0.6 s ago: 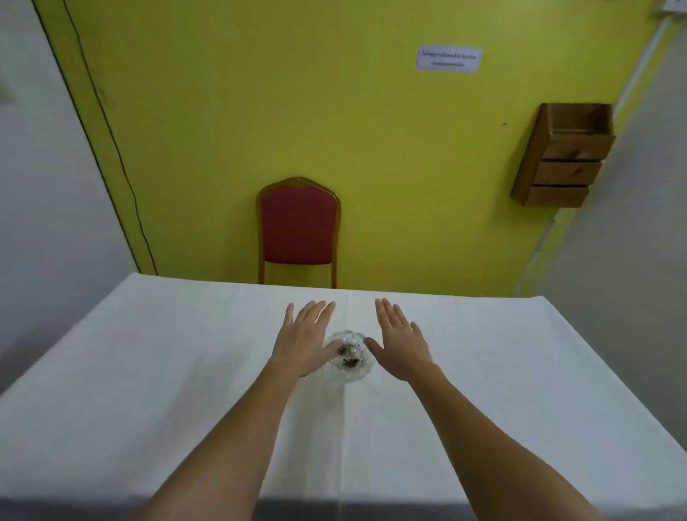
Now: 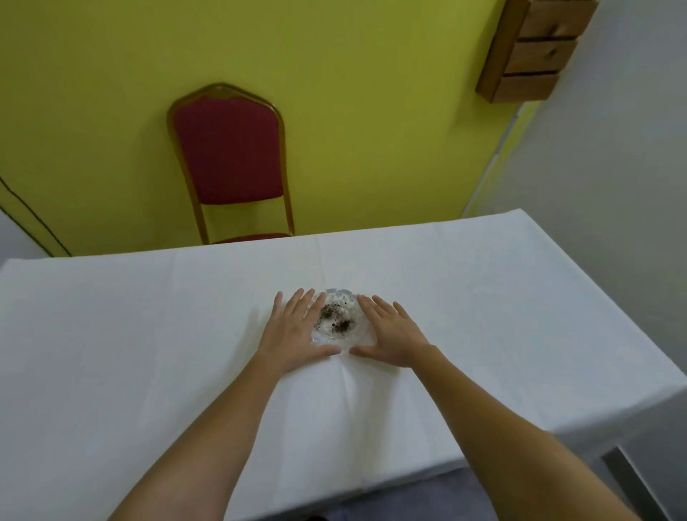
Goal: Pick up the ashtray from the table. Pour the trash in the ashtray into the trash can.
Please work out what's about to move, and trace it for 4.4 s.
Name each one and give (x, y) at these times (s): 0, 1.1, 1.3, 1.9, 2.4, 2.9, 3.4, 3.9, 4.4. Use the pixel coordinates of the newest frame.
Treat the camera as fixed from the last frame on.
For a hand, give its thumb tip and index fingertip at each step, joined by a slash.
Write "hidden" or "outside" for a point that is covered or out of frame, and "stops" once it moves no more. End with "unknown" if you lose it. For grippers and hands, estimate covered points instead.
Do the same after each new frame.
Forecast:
clear glass ashtray: (338, 319) (401, 313) (496, 335) outside outside outside outside outside outside
left hand: (342, 346)/(323, 290) (397, 347)/(385, 285) (490, 372)/(479, 300) outside outside outside outside outside outside
right hand: (349, 347)/(360, 293) (396, 347)/(420, 289) (489, 370)/(518, 311) outside outside outside outside outside outside

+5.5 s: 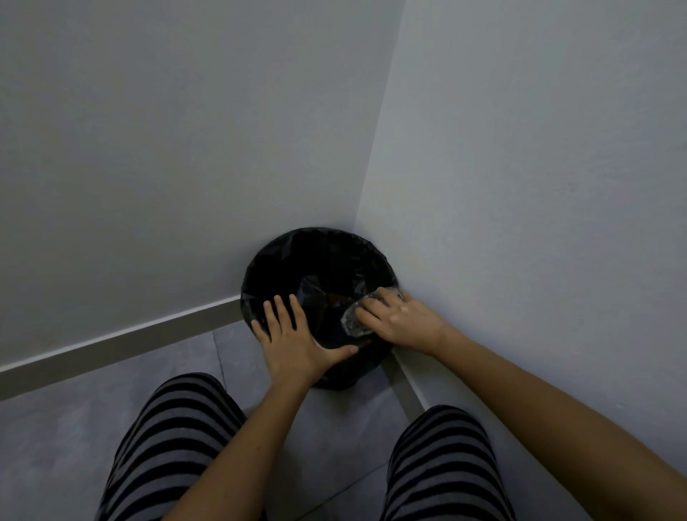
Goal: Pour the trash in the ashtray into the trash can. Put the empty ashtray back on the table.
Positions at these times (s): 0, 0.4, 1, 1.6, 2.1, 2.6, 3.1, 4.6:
clear glass ashtray: (369, 313) (369, 315) (357, 292) (341, 284) (319, 157) hidden hidden hidden
left hand: (357, 344)/(288, 292) (357, 345)/(291, 293) (357, 346)/(296, 288) (351, 319)/(309, 255) (334, 204)/(274, 132) unknown
right hand: (373, 311)/(363, 305) (370, 314)/(362, 311) (380, 293)/(364, 274) (343, 280)/(345, 270) (350, 214)/(351, 118) unknown

